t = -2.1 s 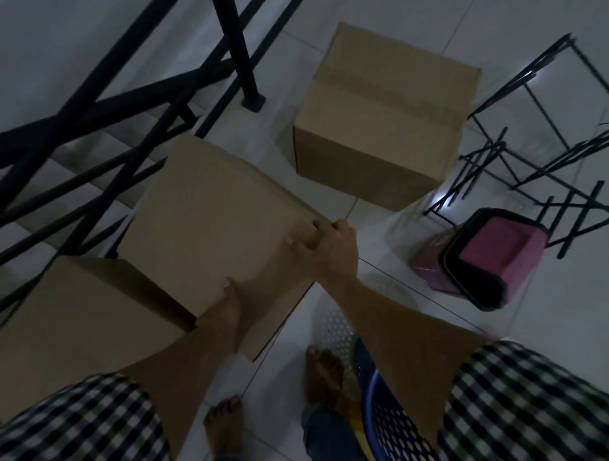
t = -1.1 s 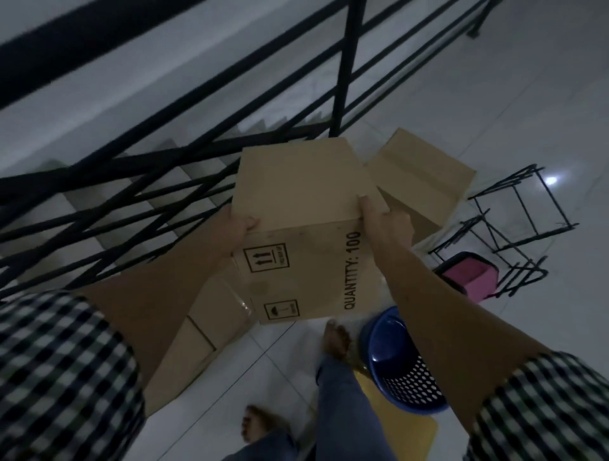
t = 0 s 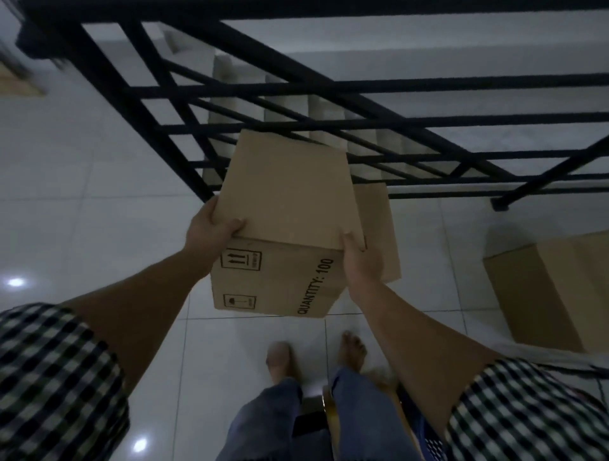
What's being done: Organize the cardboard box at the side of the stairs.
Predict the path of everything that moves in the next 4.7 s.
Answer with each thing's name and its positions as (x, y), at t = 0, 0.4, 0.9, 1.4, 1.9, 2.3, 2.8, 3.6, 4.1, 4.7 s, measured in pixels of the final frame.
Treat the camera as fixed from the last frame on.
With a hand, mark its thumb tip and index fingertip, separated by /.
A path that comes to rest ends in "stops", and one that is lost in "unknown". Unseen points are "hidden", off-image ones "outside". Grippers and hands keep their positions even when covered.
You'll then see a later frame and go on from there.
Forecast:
brown cardboard box: (284, 223) (307, 202) (334, 215) (354, 223) (263, 212) (258, 211) (260, 208) (261, 209) (267, 193) (267, 193)
left hand: (242, 217)/(218, 197) (286, 222)/(257, 193) (345, 247)/(339, 230) (317, 247)/(282, 238) (232, 246)/(200, 241) (224, 257)/(200, 262) (225, 249)/(202, 258) (210, 253)/(190, 246) (378, 238)/(368, 207) (600, 289)/(593, 259)
right hand: (346, 229)/(350, 241) (367, 228)/(383, 235) (360, 223)/(386, 219) (389, 241)/(413, 245) (292, 231)/(319, 226) (295, 234)/(315, 247) (292, 229)/(313, 242) (334, 243)/(343, 246) (431, 260)/(457, 258) outside

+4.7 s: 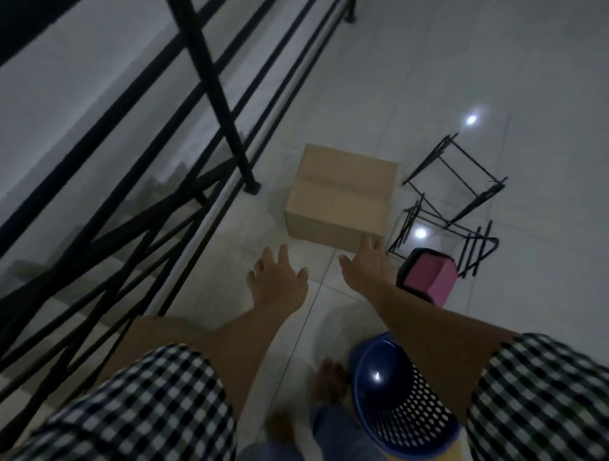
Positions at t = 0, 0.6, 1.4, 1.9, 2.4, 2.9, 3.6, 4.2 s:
brown cardboard box: (341, 198) (340, 193) (336, 197) (325, 211) (340, 201) (315, 208) (97, 403) (82, 442)
left hand: (304, 266)/(281, 243) (317, 218)/(300, 206) (328, 221)/(328, 238) (303, 223)/(306, 233) (303, 203)/(298, 192) (256, 210)/(246, 192) outside outside
right hand: (342, 254)/(363, 244) (360, 218)/(377, 213) (364, 184)/(381, 172) (353, 207)/(380, 200) (374, 196)/(404, 198) (365, 194)/(403, 189) (135, 392)/(190, 330) (125, 418)/(158, 362)

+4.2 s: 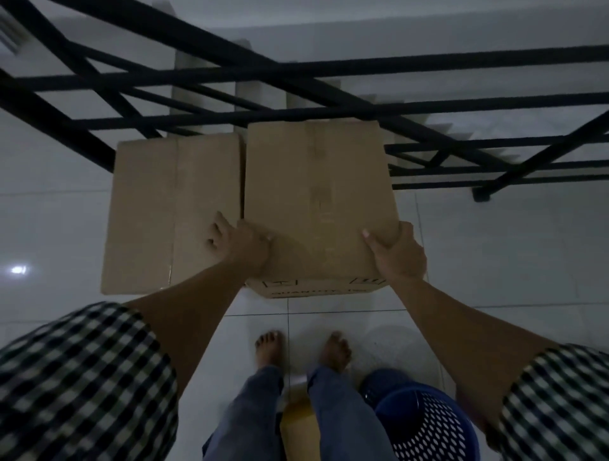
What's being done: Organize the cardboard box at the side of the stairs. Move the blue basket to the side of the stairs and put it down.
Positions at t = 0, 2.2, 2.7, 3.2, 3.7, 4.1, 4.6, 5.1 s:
brown cardboard box: (320, 207) (312, 203) (313, 261) stops
left hand: (269, 233)/(243, 227) (243, 277)/(215, 258) (314, 272)/(304, 232) (407, 356)/(437, 308) outside outside outside outside
right hand: (362, 229)/(393, 225) (279, 270)/(303, 233) (347, 269)/(397, 240) (418, 370)/(495, 411) outside outside outside outside

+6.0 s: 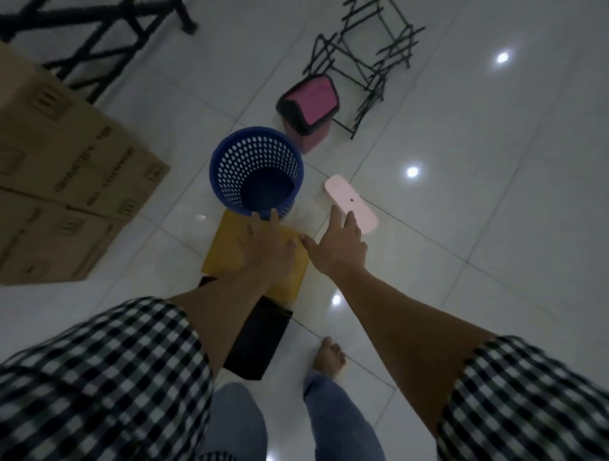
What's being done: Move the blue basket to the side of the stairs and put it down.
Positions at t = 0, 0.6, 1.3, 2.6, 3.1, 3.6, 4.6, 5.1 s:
blue perforated basket: (257, 173) (258, 170) (262, 176) (184, 93) (144, 87) (123, 85) (115, 81) (115, 81)
right hand: (303, 232)/(338, 206) (287, 185)/(311, 174) (294, 166)/(297, 161) (211, 96)/(215, 93) (167, 87)/(173, 85) (148, 86)/(158, 86) (145, 76)/(167, 73) (212, 74)/(222, 60)

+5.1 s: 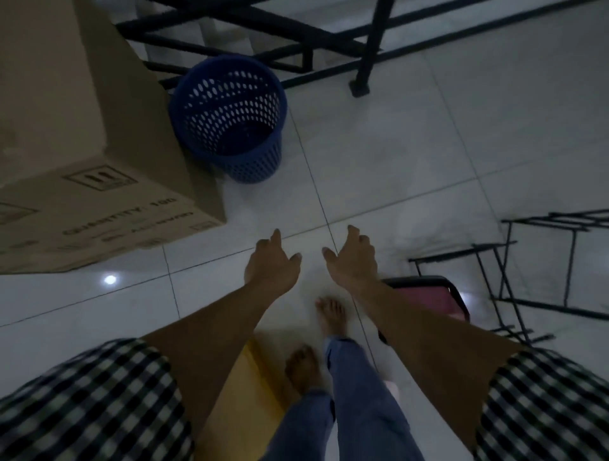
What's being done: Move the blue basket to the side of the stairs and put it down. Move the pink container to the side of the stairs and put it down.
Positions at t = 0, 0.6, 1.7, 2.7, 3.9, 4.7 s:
pink container with black rim: (428, 302) (427, 317) (387, 298) (266, 206) (256, 197) (264, 179)
left hand: (299, 251)/(273, 226) (405, 335)/(370, 312) (401, 309)/(362, 293) (255, 200)/(253, 204) (238, 194)/(218, 208) (236, 367)/(172, 336)
right hand: (324, 247)/(351, 228) (448, 332)/(471, 334) (418, 292)/(427, 294) (270, 195)/(292, 186) (263, 206)/(293, 176) (265, 367)/(306, 275)

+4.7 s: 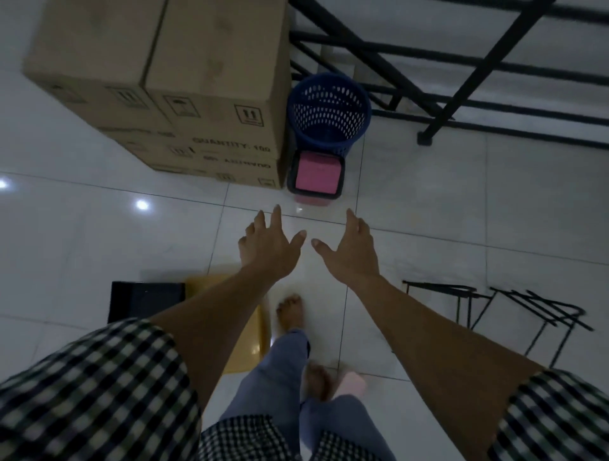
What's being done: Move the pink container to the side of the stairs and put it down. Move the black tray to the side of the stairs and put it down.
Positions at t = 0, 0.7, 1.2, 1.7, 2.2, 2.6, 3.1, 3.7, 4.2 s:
black rectangular tray: (147, 304) (147, 304) (147, 304) (157, 324) (163, 320) (147, 328) (128, 309) (292, 290) (387, 268)
left hand: (302, 228)/(274, 202) (203, 350)/(171, 326) (134, 374)/(111, 359) (116, 346)/(92, 337) (123, 335)/(125, 341) (98, 342)/(110, 351) (53, 332)/(75, 339) (247, 293)/(256, 305) (367, 255)/(362, 270)
right hand: (313, 238)/(352, 209) (211, 345)/(246, 301) (154, 367)/(182, 333) (153, 342)/(180, 322) (159, 323)/(189, 322) (161, 326)/(164, 334) (148, 298)/(161, 298) (338, 284)/(331, 286) (447, 266)/(429, 272)

